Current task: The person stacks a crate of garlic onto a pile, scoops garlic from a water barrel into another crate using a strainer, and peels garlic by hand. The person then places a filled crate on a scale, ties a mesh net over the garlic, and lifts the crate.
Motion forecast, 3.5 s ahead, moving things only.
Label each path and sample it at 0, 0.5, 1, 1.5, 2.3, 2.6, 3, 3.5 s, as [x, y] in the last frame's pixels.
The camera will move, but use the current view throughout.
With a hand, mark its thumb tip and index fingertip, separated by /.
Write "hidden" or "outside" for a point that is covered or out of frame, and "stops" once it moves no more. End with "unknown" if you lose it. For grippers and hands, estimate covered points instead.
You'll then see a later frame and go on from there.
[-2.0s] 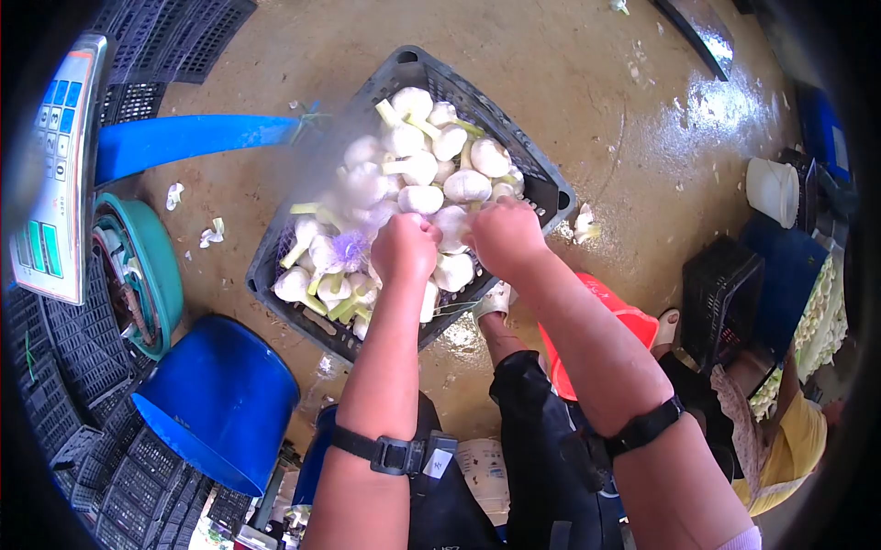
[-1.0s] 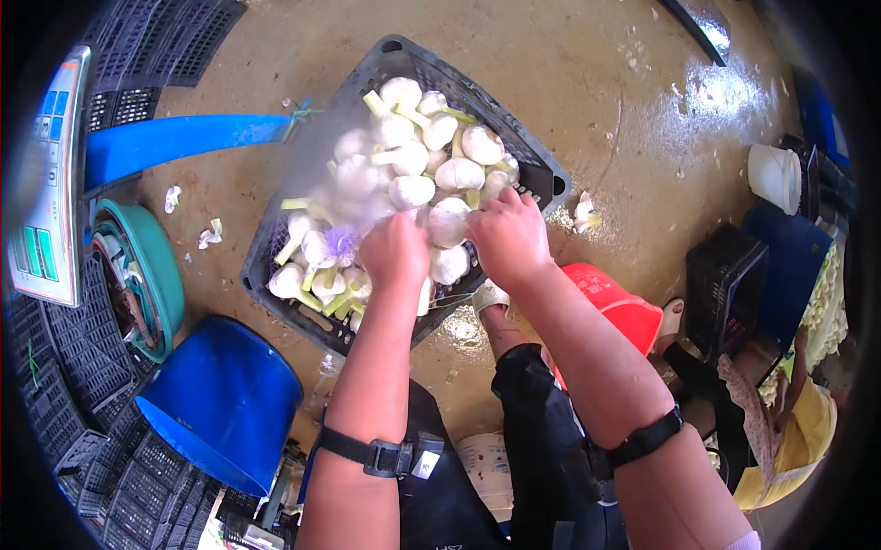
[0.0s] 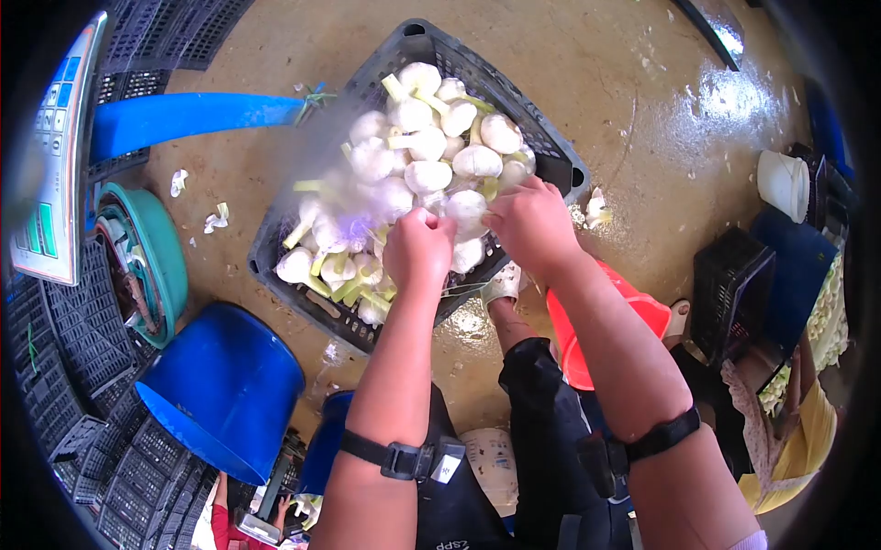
purple mesh net: [357, 227] [358, 229] [358, 227] [359, 227] [370, 222] [373, 222] [375, 218] [349, 218]
left hand: [449, 220]/[440, 228] [455, 250]/[449, 253] [441, 214]/[438, 214] [439, 220]/[434, 204] [448, 216]/[450, 204] [440, 211]/[438, 213] [401, 232]/[408, 220] [325, 419]/[312, 418]
right hand: [495, 219]/[502, 218] [469, 220]/[467, 209] [471, 228]/[476, 229] [469, 221]/[454, 205] [475, 229]/[476, 196] [472, 232]/[477, 192] [453, 212]/[458, 168] [549, 170]/[547, 163]

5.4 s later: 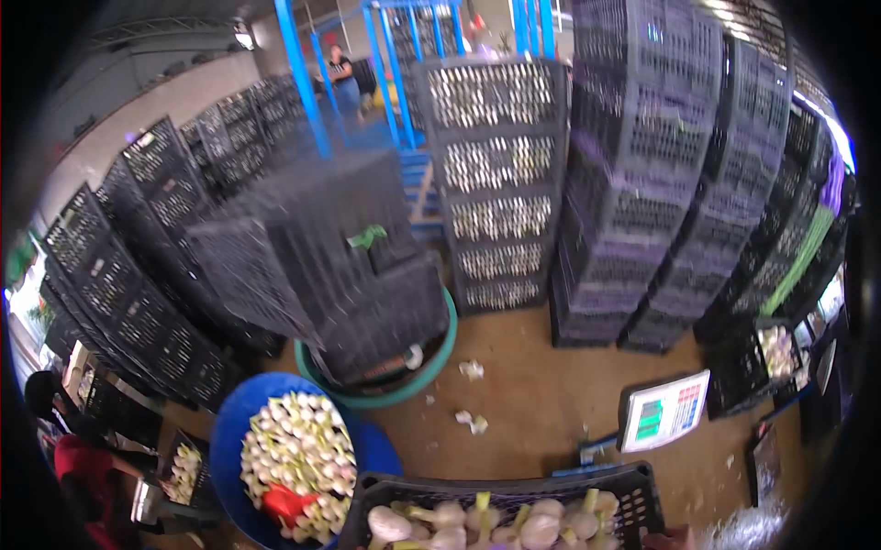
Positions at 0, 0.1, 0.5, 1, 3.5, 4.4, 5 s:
black crate full of garlic: hidden [471, 510] [497, 144] outside outside hidden hidden
purple mesh net: hidden [458, 539] [461, 74] outside outside hidden hidden
black crate lined with purple net: [647, 55] [647, 55] [647, 55] [647, 55] [647, 55] [737, 21] outside

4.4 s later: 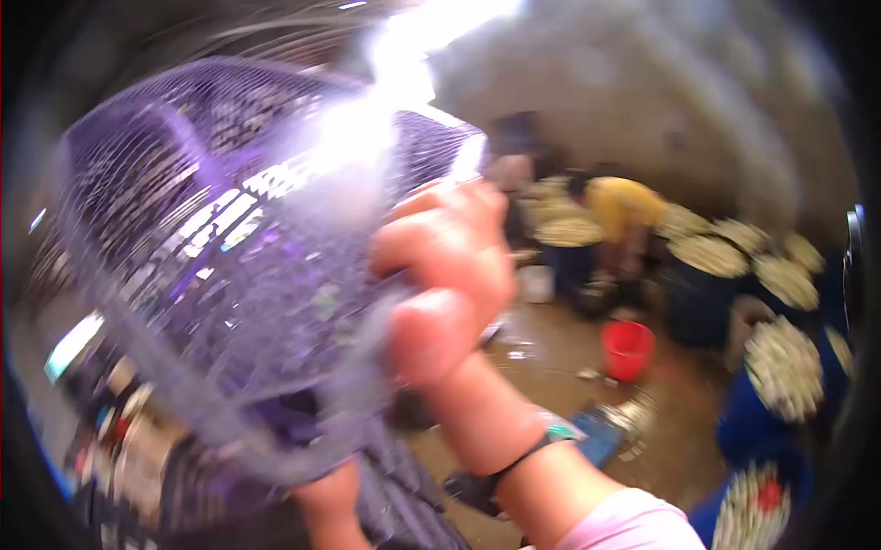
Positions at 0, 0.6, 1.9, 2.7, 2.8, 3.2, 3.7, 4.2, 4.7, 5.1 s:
black crate lined with purple net: [268, 261] [704, 331] [696, 372] stops
red plastic strainer with handle: hidden [815, 361] [759, 526] [804, 357] [801, 349] [796, 332] [798, 321] [741, 269] [717, 275] [718, 301]
left hand: [336, 418]/[251, 413] [639, 288]/[652, 312] [655, 391]/[645, 391] [525, 404]/[509, 399] [523, 407]/[505, 401] [525, 407]/[514, 405] [610, 354]/[595, 355] [669, 258]/[667, 261] [688, 237]/[678, 243] [694, 253]/[686, 250]
right hand: [350, 299]/[389, 260] [716, 304]/[724, 317] [767, 495]/[759, 505] [763, 362]/[758, 370] [769, 355]/[764, 363] [770, 329]/[766, 343] [780, 300]/[775, 309] [742, 251]/[751, 243] [710, 248]/[723, 252] [709, 275]/[719, 281]

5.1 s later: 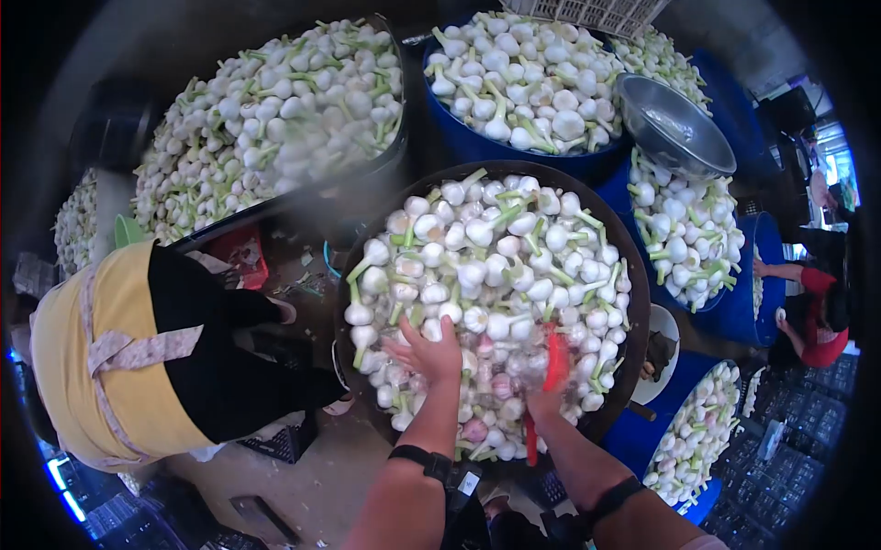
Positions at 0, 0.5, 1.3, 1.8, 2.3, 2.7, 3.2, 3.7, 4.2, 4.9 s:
red plastic strainer with handle: [553, 363] [547, 365] [522, 379] [564, 400] [622, 522] [582, 496] [579, 511] [579, 517] [571, 516] [571, 513]
scoop of white and pink garlic bulbs: hidden [474, 377] [478, 383] [505, 401] [572, 514] [541, 448] [541, 448] [541, 448] [544, 448] [560, 457]
left hand: [443, 319]/[402, 317] [426, 307]/[438, 311] [453, 349]/[454, 316] [524, 464]/[516, 387] [610, 519]/[613, 493] [553, 438]/[550, 420] [561, 460]/[564, 451] [529, 454]/[537, 439] [553, 446]/[552, 444] [539, 460]/[546, 451]
right hand: [535, 390]/[564, 373] [534, 381]/[531, 380] [532, 393]/[537, 374] [574, 452]/[583, 426] [610, 545]/[614, 534] [564, 508]/[578, 516] [560, 519]/[558, 518] stops

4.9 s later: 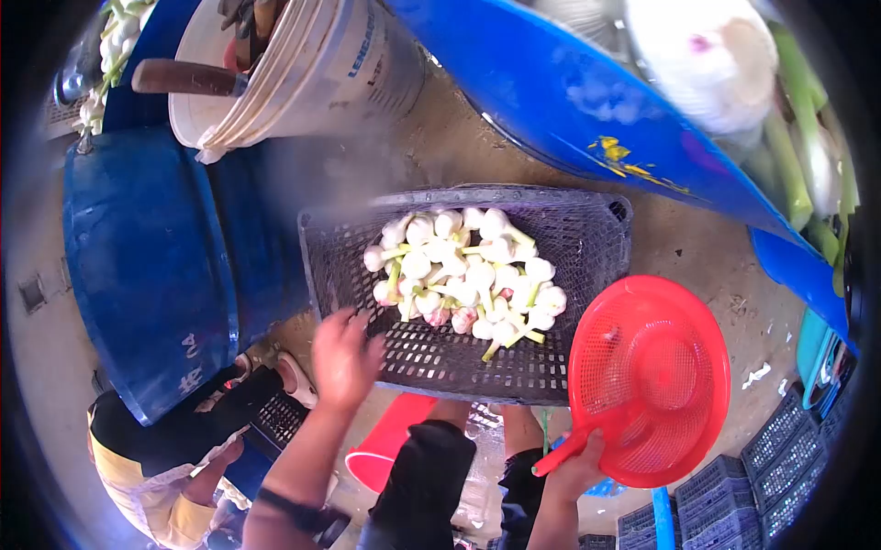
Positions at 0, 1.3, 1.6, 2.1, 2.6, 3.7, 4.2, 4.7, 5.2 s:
black crate lined with purple net: [464, 293] [464, 293] [464, 293] [464, 293] [552, 321] [632, 301] stops
red plastic strainer with handle: [648, 381] [653, 389] [680, 374] [771, 383] [813, 344] [761, 338] [714, 296] stops
scoop of white and pink garlic bulbs: [464, 278] [475, 273] [469, 272] [464, 276] [547, 299] [611, 290] stops
garlic bulb with green stalk: hidden hidden hidden hidden hidden [559, 313] [709, 462] [680, 502] [674, 507]
left hand: [369, 331]/[357, 307] [436, 281]/[415, 255] [464, 303]/[457, 272] [606, 310]/[566, 282] [688, 327]/[669, 313] [590, 324]/[580, 319] [696, 451]/[715, 425] [671, 496]/[695, 470] [673, 505]/[694, 471]
right hand: [600, 427]/[604, 420] [606, 431]/[612, 419] [639, 426]/[633, 415] [754, 447]/[742, 440] [821, 405]/[809, 403] [777, 394]/[780, 370] [729, 470]/[732, 456] [696, 503]/[702, 493] [694, 489]/[692, 493]

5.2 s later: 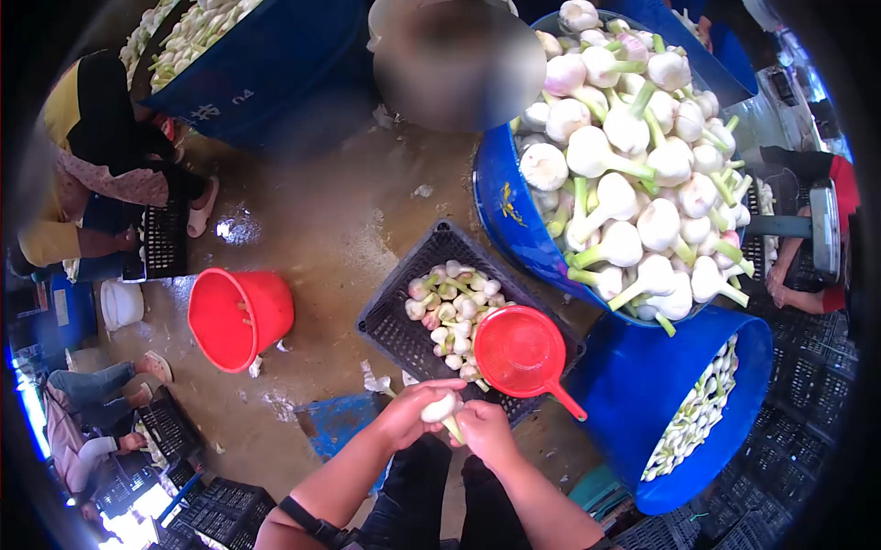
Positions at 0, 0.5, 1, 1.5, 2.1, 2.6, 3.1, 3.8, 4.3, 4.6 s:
red plastic strainer with handle: [519, 351] [519, 351] [519, 351] [519, 351] [519, 351] [519, 351] [520, 358] [549, 412] [733, 462] [749, 395]
garlic bulb with green stalk: [439, 408] [470, 418] [405, 370] [403, 375] [413, 385] hidden hidden hidden hidden hidden
strip of white garlic skin: hidden hidden [566, 389] [437, 171] [437, 171] [437, 171] [437, 171] [437, 171] hidden hidden
left hand: [443, 388]/[462, 384] [460, 426]/[480, 400] [378, 358]/[399, 359] [369, 361]/[376, 371] [394, 357]/[414, 369] [438, 355]/[436, 359] [424, 307]/[426, 298] [425, 303]/[411, 304] [621, 382]/[620, 376] [730, 374]/[725, 353]
right hand: [457, 407]/[453, 415] [482, 395]/[470, 398] [592, 400]/[571, 377] [410, 385]/[419, 394] [471, 380]/[458, 388] [549, 442]/[566, 435] [536, 399]/[543, 407] [539, 459]/[534, 455] [704, 491]/[708, 488] [743, 428]/[759, 412]

